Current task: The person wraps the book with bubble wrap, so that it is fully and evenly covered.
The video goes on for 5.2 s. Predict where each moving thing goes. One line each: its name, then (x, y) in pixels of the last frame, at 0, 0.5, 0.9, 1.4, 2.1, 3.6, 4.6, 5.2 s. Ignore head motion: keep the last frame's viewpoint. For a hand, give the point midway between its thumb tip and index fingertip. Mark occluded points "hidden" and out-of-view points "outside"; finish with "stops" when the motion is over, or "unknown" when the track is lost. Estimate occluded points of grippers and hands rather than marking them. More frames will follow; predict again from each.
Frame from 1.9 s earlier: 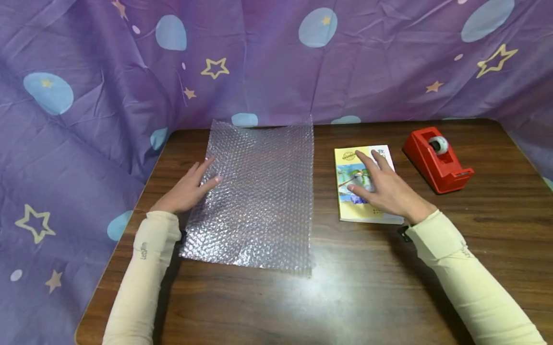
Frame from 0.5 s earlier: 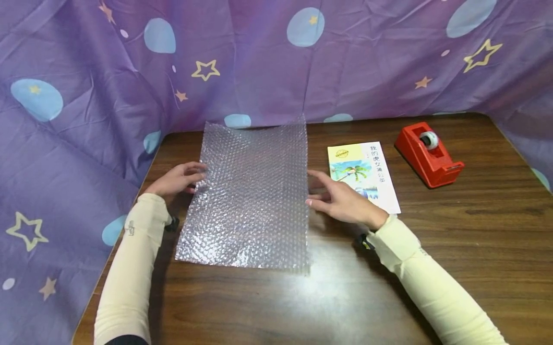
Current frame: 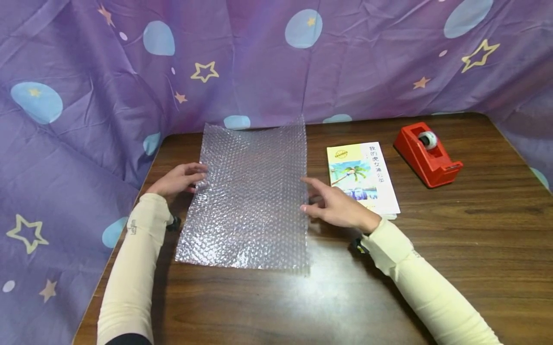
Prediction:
left hand: (217, 172) (215, 174) (210, 183) (204, 196) (199, 206) (303, 152) (348, 161) (351, 163)
right hand: (308, 193) (306, 204) (310, 203) (311, 188) (310, 176) (375, 166) (385, 179) (383, 182)

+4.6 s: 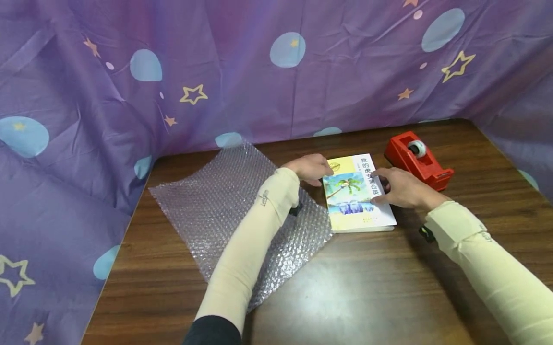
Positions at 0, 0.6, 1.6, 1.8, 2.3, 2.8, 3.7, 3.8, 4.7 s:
yellow and white paperback book: (358, 192) (358, 192) (357, 194) (357, 194) (355, 192) (355, 191) (360, 181) (362, 178) (345, 163)
left hand: (339, 172) (342, 174) (350, 177) (349, 172) (349, 178) (353, 170) (354, 170) (354, 167) (338, 152)
right hand: (377, 188) (375, 191) (374, 193) (374, 192) (375, 191) (377, 190) (379, 185) (380, 182) (367, 160)

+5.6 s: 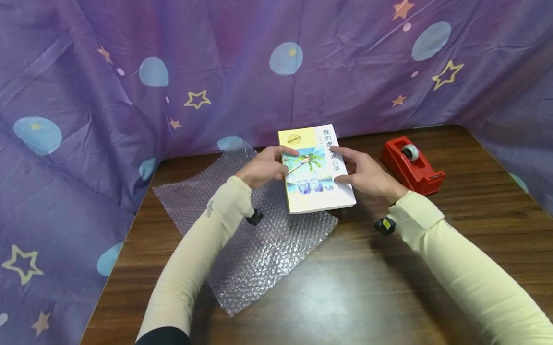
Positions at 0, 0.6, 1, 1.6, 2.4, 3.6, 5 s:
yellow and white paperback book: (314, 167) (290, 173) (277, 176) (256, 183) (239, 193) (236, 202) (238, 203)
left hand: (302, 163) (275, 171) (263, 173) (242, 179) (227, 188) (226, 196) (231, 199)
right hand: (339, 164) (315, 169) (301, 171) (281, 179) (268, 191) (264, 200) (267, 202)

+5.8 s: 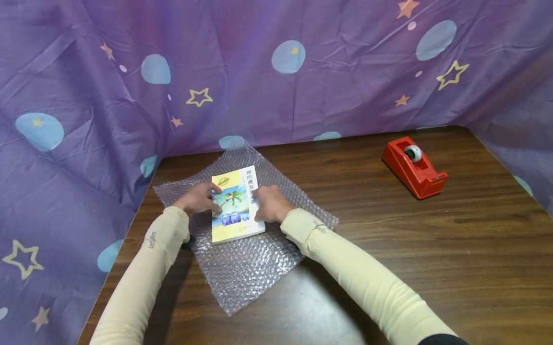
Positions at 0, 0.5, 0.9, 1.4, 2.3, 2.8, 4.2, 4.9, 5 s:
left hand: (230, 201) (231, 204) (231, 205) (232, 204) (232, 205) (231, 205) (173, 194) (182, 195) (182, 196)
right hand: (264, 207) (267, 209) (269, 212) (266, 213) (353, 177) (404, 169) (377, 189) (338, 208) (332, 210)

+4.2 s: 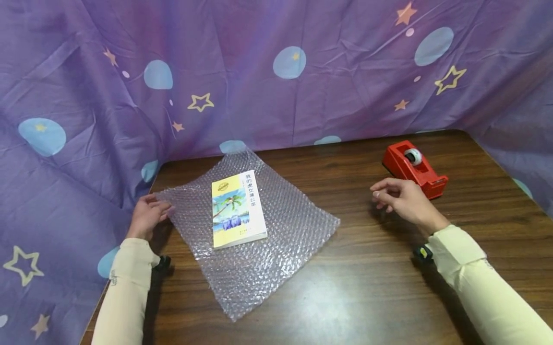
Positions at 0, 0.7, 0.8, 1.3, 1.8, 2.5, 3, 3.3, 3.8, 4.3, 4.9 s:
left hand: (173, 199) (182, 199) (183, 200) (177, 195) (192, 193) (195, 197) (224, 204) (233, 208) (233, 210) stops
right hand: (378, 192) (339, 211) (333, 213) (319, 226) (318, 238) (310, 213) (301, 203) (301, 200) (285, 192) (267, 190) (257, 198)

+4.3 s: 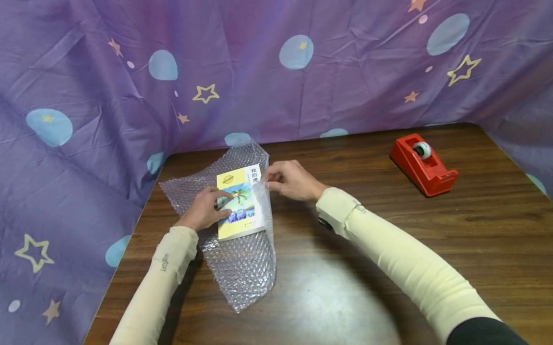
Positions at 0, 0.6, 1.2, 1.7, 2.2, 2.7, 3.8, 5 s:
left hand: (241, 204) (242, 205) (237, 204) (237, 204) (240, 204) (241, 204) (243, 205) (172, 182)
right hand: (272, 184) (261, 191) (249, 200) (246, 208) (247, 213) (254, 213) (256, 214) (257, 216)

